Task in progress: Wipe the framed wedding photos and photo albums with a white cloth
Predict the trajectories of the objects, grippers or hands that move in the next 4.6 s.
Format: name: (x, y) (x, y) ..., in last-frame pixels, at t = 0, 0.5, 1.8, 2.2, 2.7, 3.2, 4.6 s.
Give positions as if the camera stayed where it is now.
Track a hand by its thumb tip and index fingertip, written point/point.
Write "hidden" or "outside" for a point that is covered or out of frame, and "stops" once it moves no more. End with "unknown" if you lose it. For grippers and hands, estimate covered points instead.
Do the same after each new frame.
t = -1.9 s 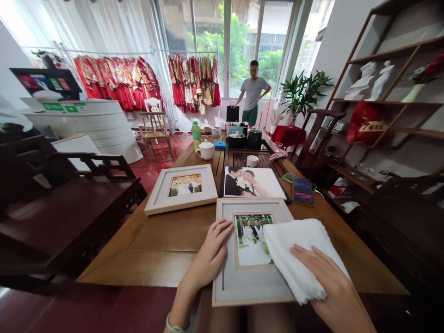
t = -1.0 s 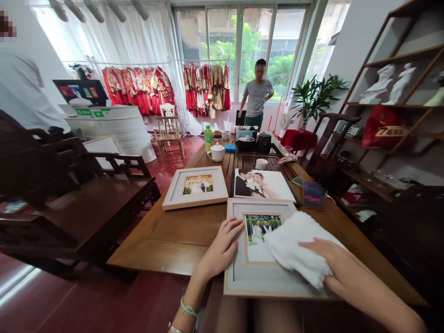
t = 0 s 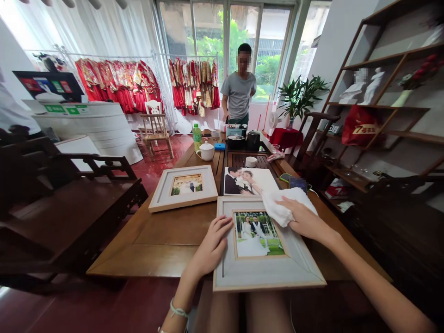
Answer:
white cloth: (288, 203) (269, 227) (258, 282) (272, 245) (276, 278) (287, 214) (258, 275)
right hand: (291, 220)/(273, 204) (278, 248)/(257, 228) (288, 303)/(246, 295) (292, 262)/(263, 252) (315, 319)/(265, 292) (295, 232)/(279, 214) (284, 305)/(246, 286)

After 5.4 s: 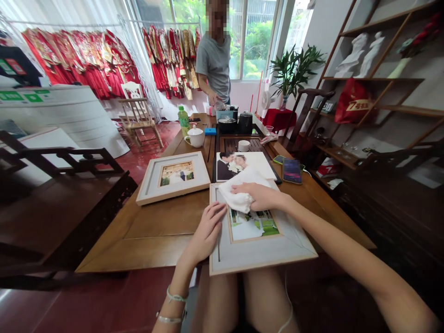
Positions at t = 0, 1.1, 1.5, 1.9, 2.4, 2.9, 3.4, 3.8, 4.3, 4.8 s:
white cloth: (246, 190) (257, 219) (243, 194) (284, 191) (278, 249) (257, 253) (240, 192) (285, 189) (288, 245) (275, 189)
right hand: (251, 204)/(231, 196) (270, 242)/(246, 229) (248, 211)/(230, 201) (286, 209)/(270, 192) (299, 277)/(263, 256) (281, 272)/(250, 263) (243, 209)/(226, 195) (285, 206)/(267, 192) (312, 273)/(273, 246) (271, 205)/(258, 191)

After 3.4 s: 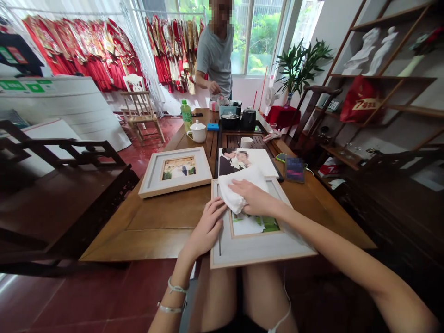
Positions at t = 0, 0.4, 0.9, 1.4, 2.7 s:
white cloth: (242, 188) (288, 187) (289, 242) (277, 186) (275, 257)
right hand: (245, 205)/(228, 191) (287, 204)/(269, 189) (312, 270)/(274, 242) (273, 203)/(260, 188) (300, 277)/(275, 265)

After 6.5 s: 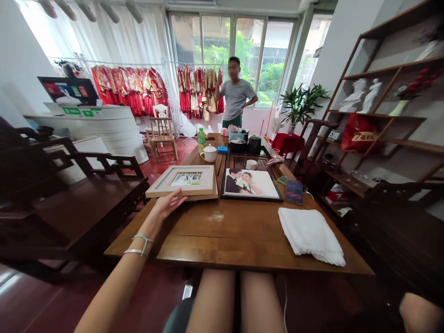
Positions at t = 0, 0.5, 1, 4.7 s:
white cloth: (310, 234) (310, 234) (310, 234) (293, 225)
white wedding album with couple portrait: (250, 183) (250, 183) (250, 183) (259, 233)
left hand: (181, 191)/(182, 192) (180, 193)/(178, 197) (180, 194)/(177, 200) (230, 229)/(225, 224)

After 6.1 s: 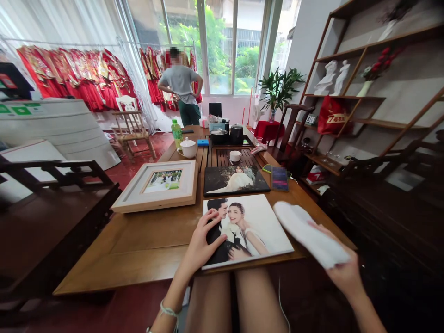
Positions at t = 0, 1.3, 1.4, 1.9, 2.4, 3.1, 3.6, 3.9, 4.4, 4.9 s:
white cloth: (309, 234) (258, 200) (258, 201) (264, 213) (259, 208) (259, 218) (250, 253) (259, 213) (240, 251) (225, 199)
right hand: (317, 250)/(316, 229) (265, 217)/(250, 207) (265, 216)/(249, 203) (275, 236)/(250, 214) (268, 226)/(247, 206) (269, 237)/(245, 216) (267, 279)/(233, 250) (253, 233)/(241, 213) (262, 273)/(229, 256) (228, 211)/(220, 212)

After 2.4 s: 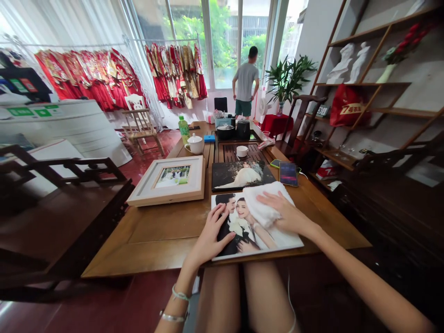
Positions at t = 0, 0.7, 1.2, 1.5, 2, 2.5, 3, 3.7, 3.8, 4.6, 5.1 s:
white cloth: (268, 203) (267, 213) (259, 246) (267, 207) (249, 244) (233, 194) (273, 196) (270, 195) (264, 200) (248, 215) (261, 213)
left hand: (234, 233)/(233, 208) (234, 233)/(232, 208) (225, 223)/(228, 207) (222, 218)/(227, 208) (218, 216)/(226, 208) (230, 229)/(228, 209) (229, 228)/(229, 207) (229, 229)/(229, 208) (229, 229)/(228, 208) (223, 224)/(228, 208) (223, 224)/(229, 208)
right hand: (277, 220)/(256, 200) (278, 232)/(254, 211) (276, 271)/(242, 243) (261, 227)/(250, 207) (271, 266)/(238, 248) (237, 206)/(228, 206) (271, 213)/(260, 196) (271, 212)/(257, 195) (264, 216)/(249, 198) (254, 237)/(233, 216) (261, 231)/(244, 210)

